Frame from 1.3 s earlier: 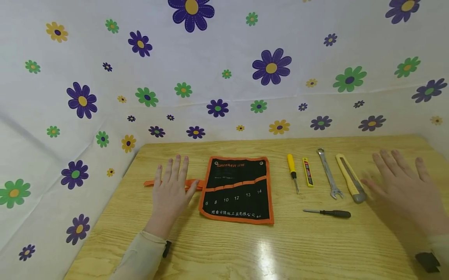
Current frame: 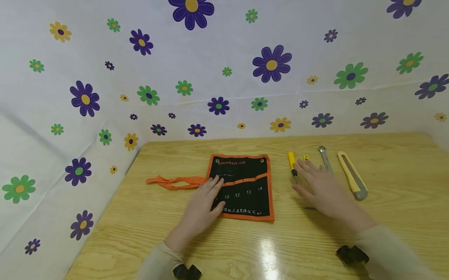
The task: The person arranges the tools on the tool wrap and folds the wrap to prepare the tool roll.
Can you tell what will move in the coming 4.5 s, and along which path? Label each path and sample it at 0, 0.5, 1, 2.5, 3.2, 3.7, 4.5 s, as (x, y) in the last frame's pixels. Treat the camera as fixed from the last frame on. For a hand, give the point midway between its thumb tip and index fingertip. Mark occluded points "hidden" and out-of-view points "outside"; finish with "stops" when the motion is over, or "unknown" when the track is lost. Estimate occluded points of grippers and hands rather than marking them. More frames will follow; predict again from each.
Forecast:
right hand: (292, 174) (267, 174) (268, 181) (268, 197) (261, 215) (256, 221) (279, 183)

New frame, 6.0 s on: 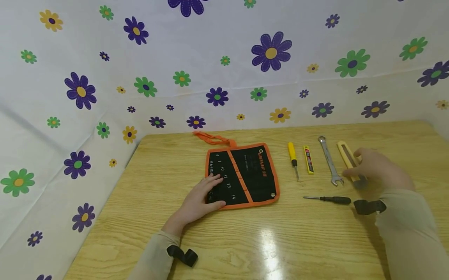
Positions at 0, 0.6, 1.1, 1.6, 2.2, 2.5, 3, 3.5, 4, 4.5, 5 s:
yellow and grey utility knife: (350, 163) (352, 143) (310, 145) (282, 171) (277, 183) (275, 186) (269, 189) (267, 192) (267, 192) (262, 193) (255, 194)
right hand: (347, 165) (351, 147) (314, 149) (288, 171) (282, 180) (280, 182) (274, 187) (273, 192) (287, 186) (279, 188) (271, 190)

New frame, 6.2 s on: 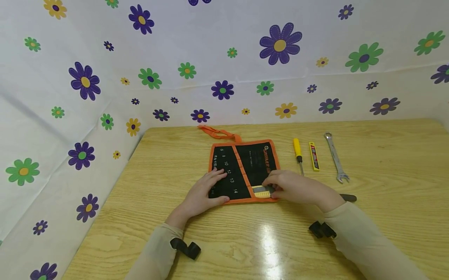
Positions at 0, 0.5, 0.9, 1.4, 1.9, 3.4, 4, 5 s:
silver combination wrench: (336, 158) (336, 158) (336, 158) (336, 158) (336, 157) hidden (330, 133) (284, 159)
right hand: (267, 190) (267, 190) (290, 167) (325, 157) (335, 174) unknown

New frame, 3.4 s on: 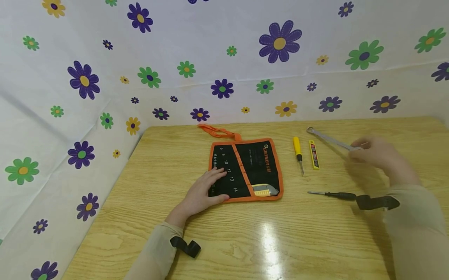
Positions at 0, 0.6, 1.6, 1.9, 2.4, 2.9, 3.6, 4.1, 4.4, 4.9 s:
silver combination wrench: hidden (330, 132) (284, 157) (279, 162) (274, 166) (268, 170) (259, 174) (254, 176) stops

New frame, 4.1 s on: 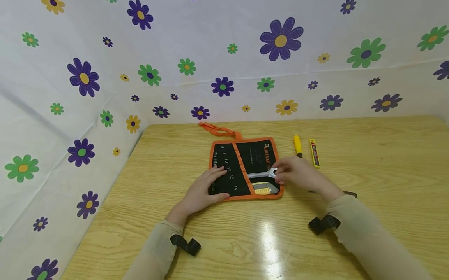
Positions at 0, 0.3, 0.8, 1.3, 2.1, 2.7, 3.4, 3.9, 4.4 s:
right hand: (273, 172) (271, 172) (271, 172) (272, 173) (271, 174) (272, 175) (301, 158) (299, 167) (303, 165)

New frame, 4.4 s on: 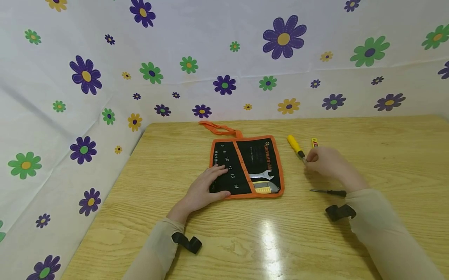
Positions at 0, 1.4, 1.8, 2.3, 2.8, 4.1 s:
yellow-handled screwdriver: (299, 151) (278, 150) (275, 161) (272, 164) (271, 166) (263, 160)
right hand: (305, 164) (297, 148) (292, 155) (287, 159) (287, 161) (269, 156)

